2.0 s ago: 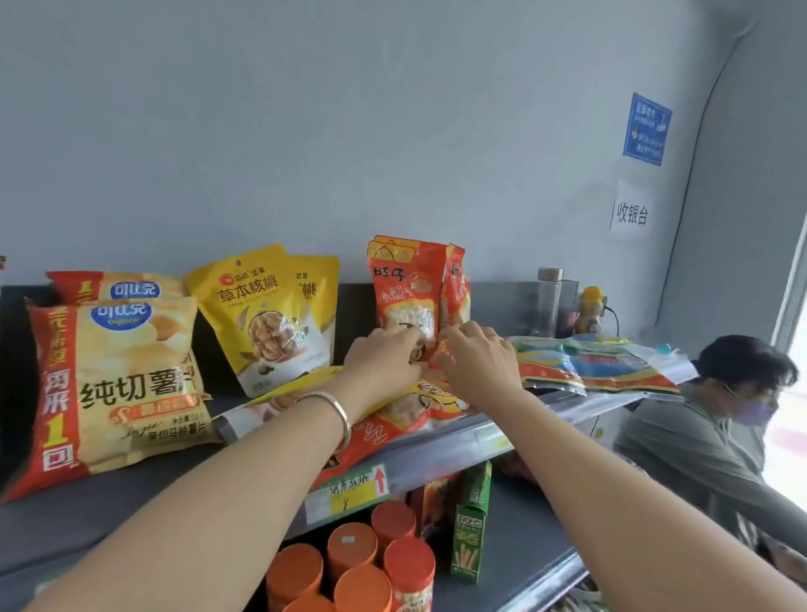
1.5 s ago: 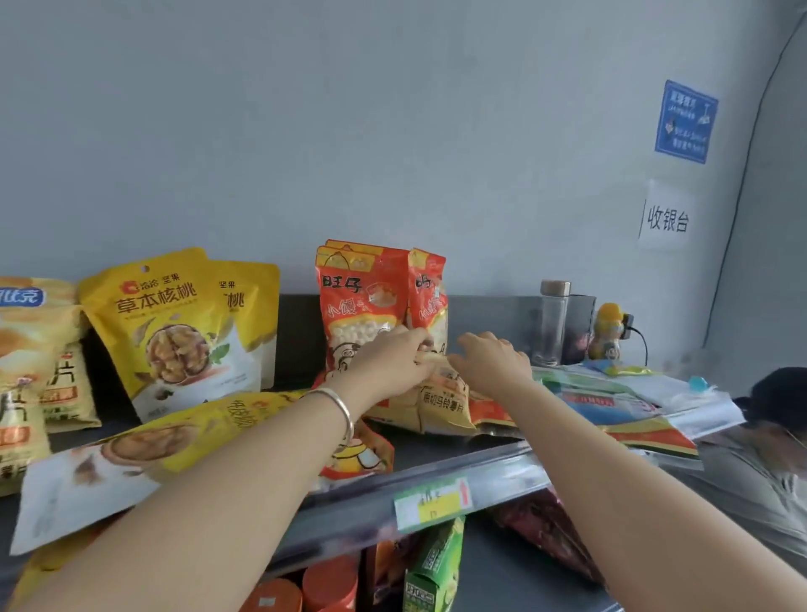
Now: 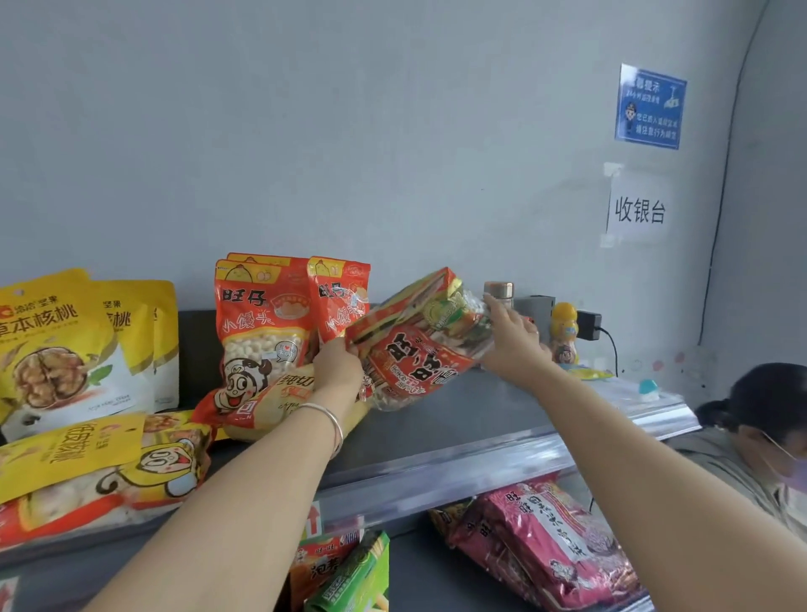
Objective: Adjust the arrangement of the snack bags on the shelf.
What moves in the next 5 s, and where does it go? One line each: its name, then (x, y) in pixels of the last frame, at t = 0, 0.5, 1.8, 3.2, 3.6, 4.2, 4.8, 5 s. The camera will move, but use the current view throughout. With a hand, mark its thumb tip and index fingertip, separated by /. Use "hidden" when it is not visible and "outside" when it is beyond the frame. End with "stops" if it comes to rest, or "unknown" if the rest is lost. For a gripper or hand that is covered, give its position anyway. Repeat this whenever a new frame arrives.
red rice cracker bag: (416, 343) (447, 298) hidden hidden hidden hidden hidden hidden
left hand: (346, 342)/(353, 349) (334, 281)/(341, 295) unknown
right hand: (480, 355)/(482, 302) (482, 250)/(512, 269) unknown

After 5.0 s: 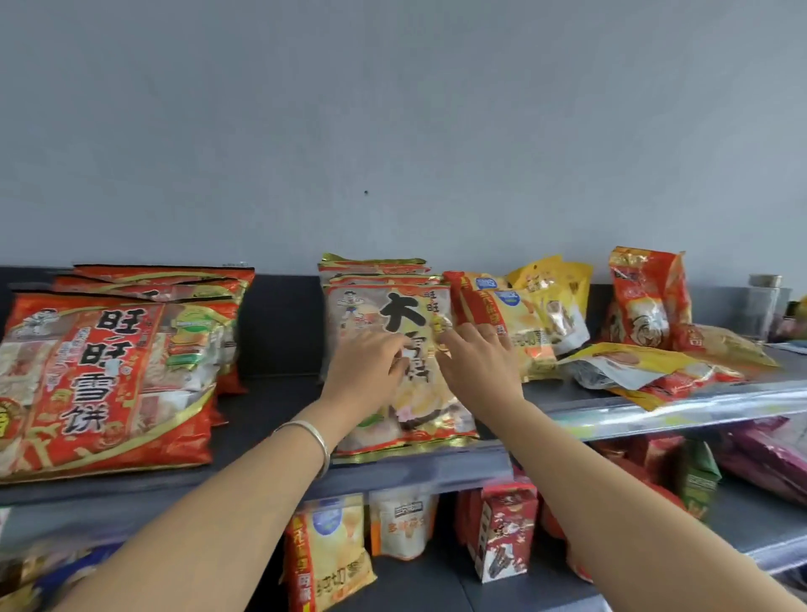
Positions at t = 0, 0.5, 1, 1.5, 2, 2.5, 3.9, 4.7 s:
yellow herbal walnut pouch: (549, 303) (549, 303) (543, 293) (530, 312) (542, 304) (551, 308) (558, 295) (558, 295)
yellow paper-skin walnut pouch: (624, 363) (624, 363) (624, 363) (624, 363) (624, 363) (624, 363) (595, 288) (573, 302)
left hand: (409, 352)/(414, 338) (571, 354)/(573, 336) (590, 312)/(585, 290) (560, 297)/(551, 277) (566, 295)/(563, 277) (571, 318)/(559, 294) (556, 284)/(556, 284) (586, 325)/(550, 292)
right hand: (440, 351)/(441, 341) (583, 356)/(575, 343) (599, 315)/(598, 304) (576, 304)/(575, 304) (581, 312)/(575, 311) (588, 318)/(584, 320) (605, 287)/(596, 280) (593, 331)/(591, 331)

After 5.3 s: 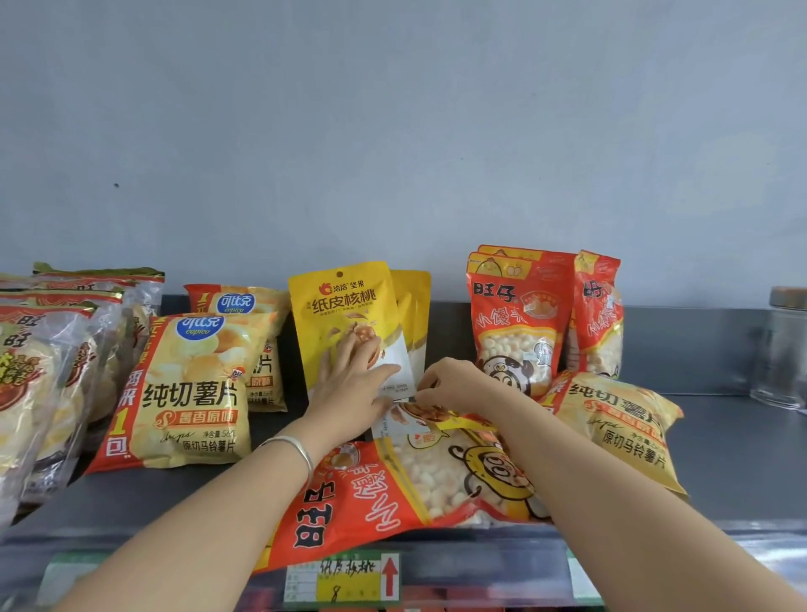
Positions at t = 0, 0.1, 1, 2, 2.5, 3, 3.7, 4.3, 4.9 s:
yellow paper-skin walnut pouch: (347, 331) (345, 331) (310, 361) stops
red mini bun snack bag: (410, 482) (410, 482) (410, 482) (410, 482) (410, 482) (410, 482) (401, 484) (400, 495) (572, 371)
yellow potato chip bag: (615, 427) (615, 427) (615, 427) (730, 430) (806, 434) (766, 427) stops
left hand: (394, 389)/(400, 357) (386, 381)/(391, 352) (462, 393)/(467, 373) (766, 442)/(662, 369) (702, 385)/(677, 382) (444, 412)/(433, 417) (379, 427)/(389, 419) (376, 422)/(388, 410) (542, 389)/(507, 322)
right hand: (413, 393)/(418, 392) (412, 392)/(414, 388) (490, 375)/(487, 369) (692, 382)/(690, 388) (694, 365)/(678, 346) (467, 397)/(467, 403) (396, 432)/(411, 426) (389, 433)/(416, 451) (611, 335)/(597, 351)

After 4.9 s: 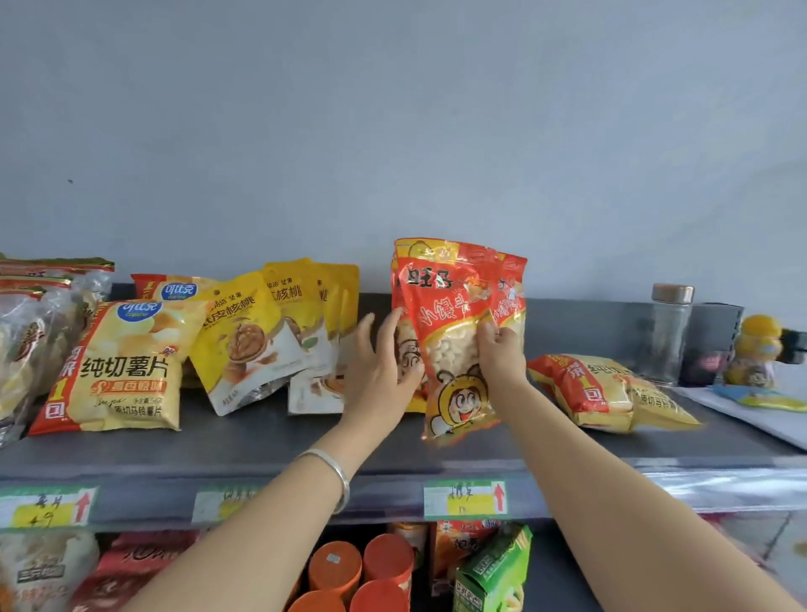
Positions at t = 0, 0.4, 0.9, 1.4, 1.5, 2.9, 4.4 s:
red mini bun snack bag: (451, 347) (478, 329) (460, 339) (452, 335) (448, 336) (435, 289) (435, 289)
red mini bun snack bag: (509, 297) (509, 297) (509, 297) (509, 297) (509, 297) (543, 306) (454, 362)
left hand: (420, 360)/(394, 306) (452, 391)/(420, 324) (452, 353)/(412, 337) (467, 383)/(465, 324) (464, 385)/(461, 331) (547, 249)/(536, 249) (477, 404)/(428, 330)
right hand: (487, 318)/(479, 332) (506, 336)/(501, 344) (462, 341)/(498, 317) (471, 335)/(483, 312) (472, 335)/(479, 316) (549, 307)/(548, 302) (469, 338)/(488, 346)

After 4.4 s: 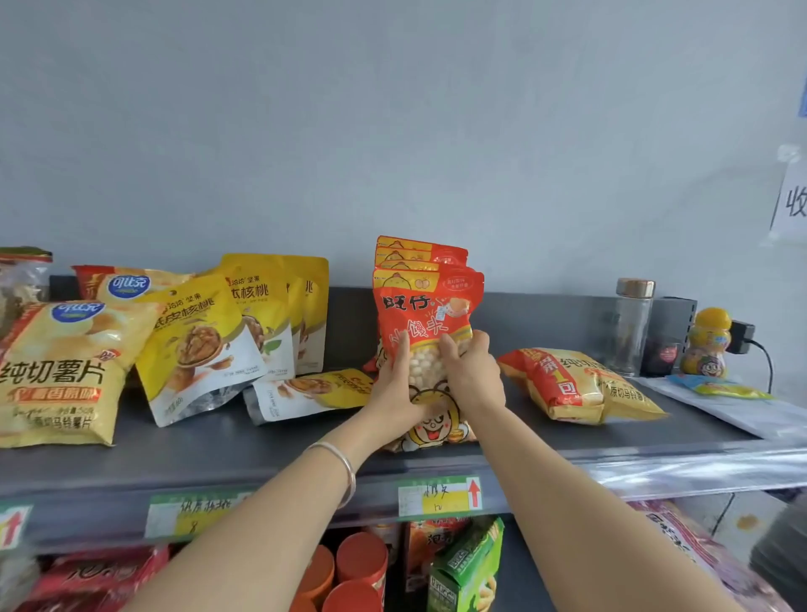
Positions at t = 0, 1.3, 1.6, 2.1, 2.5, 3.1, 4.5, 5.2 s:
yellow paper-skin walnut pouch: (198, 347) (198, 347) (198, 347) (198, 347) (198, 347) (184, 332) (191, 307) (207, 303)
yellow paper-skin walnut pouch: (309, 394) (309, 383) (309, 371) (324, 372) (308, 344) (246, 308) (241, 339) (252, 342)
left hand: (451, 399)/(402, 325) (276, 393)/(283, 379) (281, 392)/(283, 384) (289, 395)/(293, 371) (257, 366)/(255, 351) (178, 336)/(168, 338) (154, 314)/(169, 317) (178, 309)/(223, 316)
right hand: (444, 332)/(463, 340) (332, 377)/(348, 370) (329, 371)/(340, 348) (314, 379)/(312, 381) (335, 333)/(322, 341) (286, 291)/(280, 302) (281, 348)/(292, 329) (322, 306)/(313, 315)

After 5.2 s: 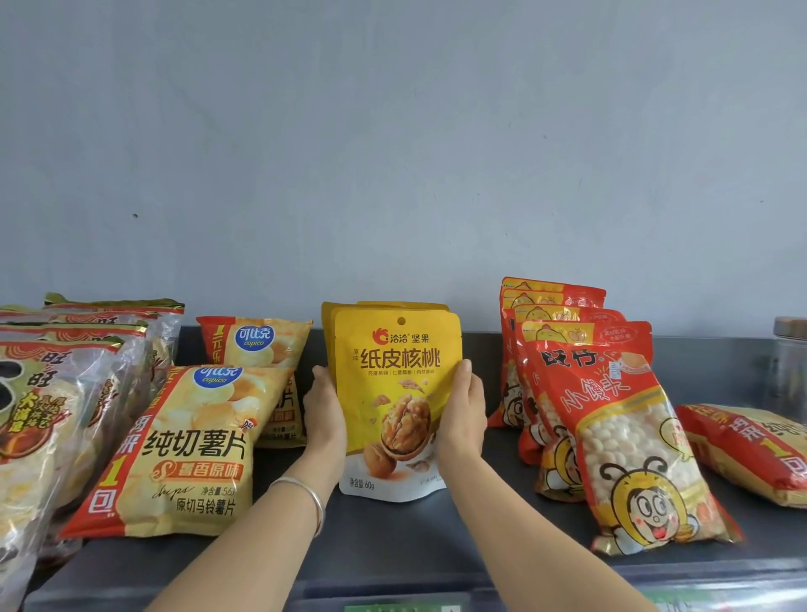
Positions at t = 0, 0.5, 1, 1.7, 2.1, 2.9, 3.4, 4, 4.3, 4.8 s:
yellow paper-skin walnut pouch: (329, 353) (329, 346) (338, 360) (340, 368) (341, 373) (337, 379) (402, 305) (495, 389) stops
yellow paper-skin walnut pouch: (396, 401) (399, 406) (404, 407) (406, 407) (407, 408) (401, 406) (414, 409) stops
left hand: (316, 364)/(358, 370) (319, 353)/(360, 362) (325, 342)/(342, 360) (319, 311)/(337, 316) (344, 318)/(344, 325) (319, 349)/(365, 357) (341, 360)/(399, 371) (350, 380)/(339, 368) (441, 411)/(427, 382) (749, 433)/(735, 411)
right hand: (473, 361)/(452, 368) (478, 366)/(444, 377) (477, 372)/(448, 381) (474, 373)/(444, 383) (473, 362)/(465, 361) (448, 361)/(448, 363) (475, 366)/(454, 371) (488, 387)/(500, 376) (535, 408)/(536, 376) (770, 410)/(751, 377)

